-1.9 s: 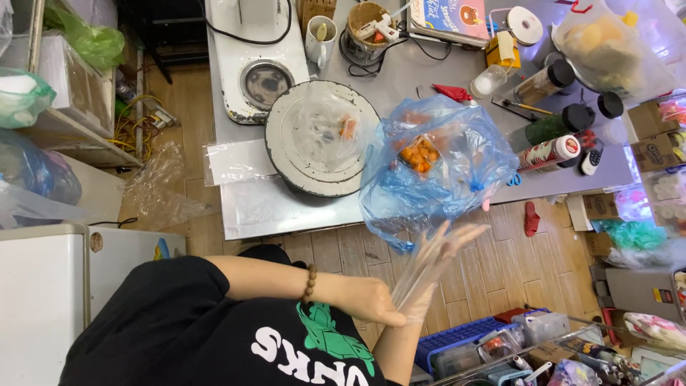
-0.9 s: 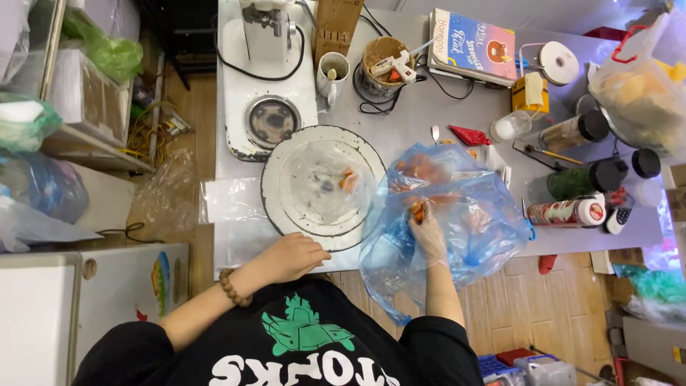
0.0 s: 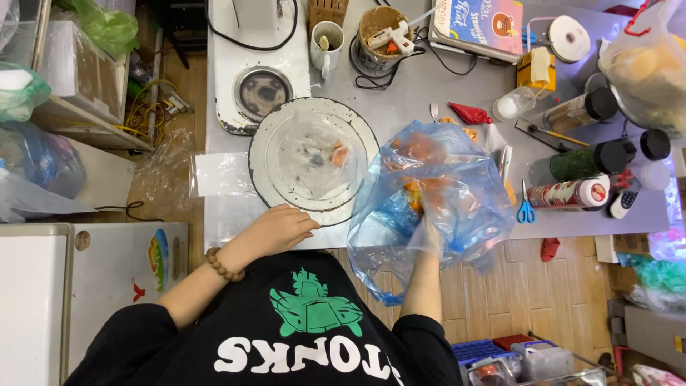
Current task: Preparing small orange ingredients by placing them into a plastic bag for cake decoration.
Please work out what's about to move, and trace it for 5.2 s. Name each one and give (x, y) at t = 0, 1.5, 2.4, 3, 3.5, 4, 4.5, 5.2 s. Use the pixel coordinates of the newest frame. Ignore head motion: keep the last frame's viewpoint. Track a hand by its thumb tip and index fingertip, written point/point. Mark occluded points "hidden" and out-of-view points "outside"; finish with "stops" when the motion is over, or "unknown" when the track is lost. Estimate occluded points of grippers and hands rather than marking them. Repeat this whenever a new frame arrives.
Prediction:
blue plastic bag: (432, 204) (432, 200) (429, 199) (433, 194) (429, 196) (431, 190) (421, 190) (421, 190)
clear plastic bag: (319, 155) (317, 155) (324, 155) (327, 157) (327, 158) (325, 159) (327, 160) (323, 138)
clear disposable glove: (431, 220) (426, 232) (413, 218) (426, 225) (425, 215) (427, 219) (396, 255) (339, 186)
handful of orange balls: hidden hidden hidden hidden hidden (427, 203) (387, 226) (331, 154)
left hand: (310, 237)/(313, 229) (305, 151)/(288, 124) (308, 158)/(294, 132) (307, 162)/(298, 143) (306, 164)/(298, 147) (319, 163)/(305, 144) (340, 150)/(344, 125) (317, 174)/(317, 170)
right hand: (426, 209)/(433, 201) (420, 206)/(428, 203) (403, 197)/(411, 194) (426, 210)/(434, 198) (428, 188)/(423, 188) (424, 208)/(435, 195) (404, 219)/(394, 216) (335, 146)/(329, 140)

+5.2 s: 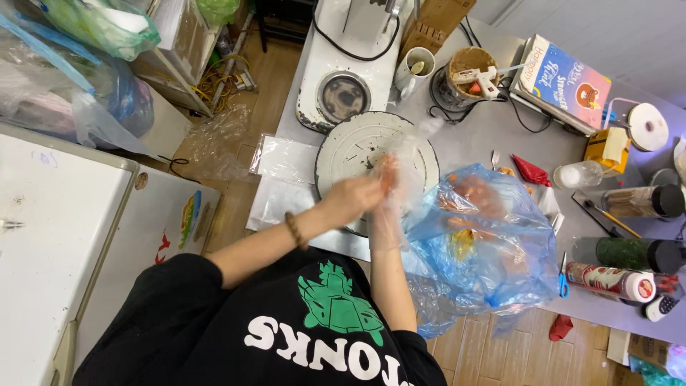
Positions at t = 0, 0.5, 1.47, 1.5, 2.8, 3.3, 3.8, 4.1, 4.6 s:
clear plastic bag: (399, 166) (390, 173) (390, 159) (389, 160) (385, 156) (384, 150) (382, 154) stops
clear disposable glove: (386, 209) (396, 216) (400, 225) (400, 226) (401, 212) (393, 198) (395, 216) (392, 221) (408, 229)
handful of orange balls: (388, 177) (381, 190) (381, 178) (381, 179) (386, 182) (384, 184) (381, 187) (385, 186) (393, 167)
left hand: (374, 194)/(375, 190) (381, 171)/(388, 167) (360, 178)/(388, 149) (361, 178)/(389, 148) (368, 182)/(399, 155) (363, 179)/(390, 158) stops
right hand: (394, 171)/(389, 163) (394, 172)/(383, 174) (381, 206)/(370, 197) (382, 209)/(372, 196) (374, 194)/(399, 164) (373, 175)/(382, 160) (383, 175)/(381, 164) (402, 185)/(391, 167) (421, 191)/(404, 173)

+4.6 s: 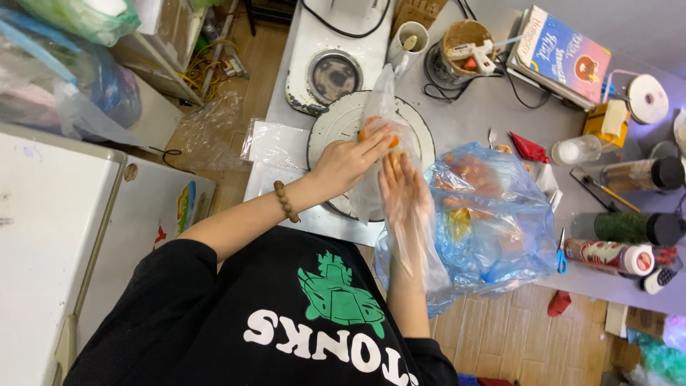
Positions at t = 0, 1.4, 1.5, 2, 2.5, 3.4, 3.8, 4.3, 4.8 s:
blue plastic bag: (480, 223) (498, 218) (498, 216) (508, 216) (505, 218) (509, 217) (513, 219) (515, 219) (520, 221)
clear plastic bag: (379, 137) (448, 137) stops
clear disposable glove: (408, 212) (498, 225) (496, 221) (494, 213) (492, 205) (498, 200) stops
left hand: (363, 163)/(390, 135) (483, 177)/(509, 170) (482, 179)/(508, 171) (479, 174)/(503, 164) (475, 175)/(499, 164) (468, 176)/(490, 165) (468, 177)/(494, 160) (472, 178)/(497, 162) (471, 182)/(497, 164)
right hand: (421, 172)/(402, 155) (500, 196)/(501, 191) (499, 191)/(503, 183) (493, 182)/(508, 174) (490, 169)/(499, 163) (485, 176)/(496, 165) (485, 175)/(497, 164) (484, 173)/(498, 162) (490, 185)/(503, 173)

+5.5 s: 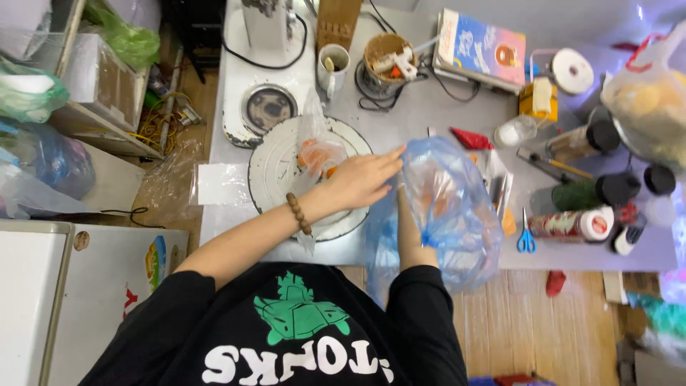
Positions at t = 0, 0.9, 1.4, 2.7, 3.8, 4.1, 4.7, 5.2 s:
blue plastic bag: (434, 217) (435, 222) (427, 225) (411, 229) (435, 226) stops
clear plastic bag: (318, 152) (318, 152) (318, 152) (300, 167) (312, 170) stops
clear disposable glove: hidden (442, 202) (445, 221) (357, 255) (439, 221) (438, 214) (453, 235) (434, 284)
left hand: (385, 189)/(398, 162) (394, 195)/(410, 171) (379, 243)/(405, 213) (284, 193)/(302, 169) (407, 200)/(433, 186) (415, 204)/(433, 188) (402, 205)/(427, 189) (407, 209)/(433, 195)
right hand: (423, 154)/(428, 142) (452, 223)/(449, 211) (448, 214)/(439, 203) (339, 224)/(341, 201) (423, 202)/(426, 198) (411, 198)/(423, 182) (436, 221)/(438, 205) (465, 257)/(436, 231)

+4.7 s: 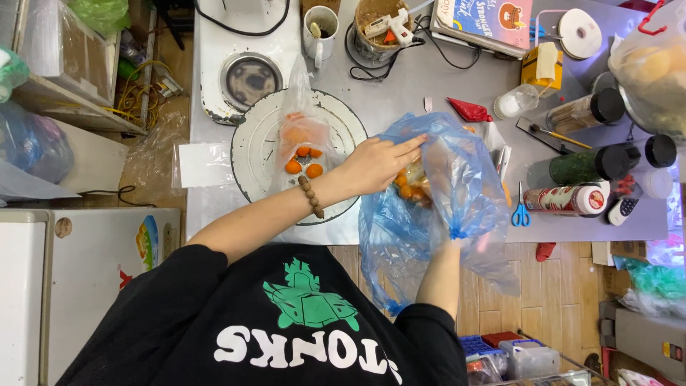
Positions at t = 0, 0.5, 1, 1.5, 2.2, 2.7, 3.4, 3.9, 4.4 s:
blue plastic bag: (434, 193) (433, 189) (400, 211) stops
clear disposable glove: (445, 198) (426, 247) (349, 207) (397, 202) (421, 189) (386, 175) (387, 157) (397, 112) (392, 73)
pair of orange balls: hidden (420, 219) (311, 166) (259, 136) stops
left hand: (393, 167)/(419, 149) (398, 171)/(425, 155) (328, 247)/(338, 244) (343, 303)/(367, 292) (393, 280)/(397, 223) (410, 226)/(413, 148) (405, 264)/(413, 196) (408, 224)/(421, 157) (415, 190)/(424, 119)
right hand: (428, 184)/(430, 168) (457, 218)/(428, 194) (335, 163)/(330, 145) (422, 155)/(440, 145) (399, 187)/(407, 132) (422, 221)/(416, 151) (405, 211)/(399, 142) (402, 166)/(394, 128) (396, 128)/(389, 101)

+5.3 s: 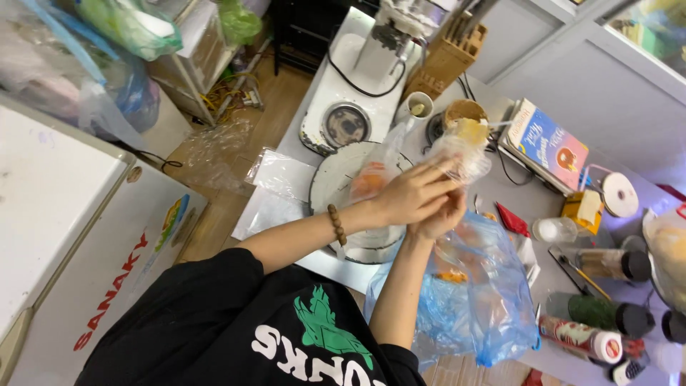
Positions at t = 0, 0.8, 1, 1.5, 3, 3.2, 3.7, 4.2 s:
blue plastic bag: (463, 292) (463, 292) (463, 292) (525, 321) (537, 313) outside (467, 361) (494, 325)
clear disposable glove: (461, 152) (353, 120) (378, 137) stops
left hand: (447, 200)/(464, 176) (326, 125)/(333, 125) (321, 156)/(328, 149) (525, 335)/(548, 327) (548, 164)/(553, 171) (415, 280)/(440, 282) (454, 279)/(470, 276) (477, 331)/(488, 319)
right hand: (459, 196)/(452, 172) (436, 319)/(443, 303) (469, 370)/(525, 385) (622, 359)/(645, 366) outside outside (498, 369)/(500, 369) (512, 355)/(527, 350)

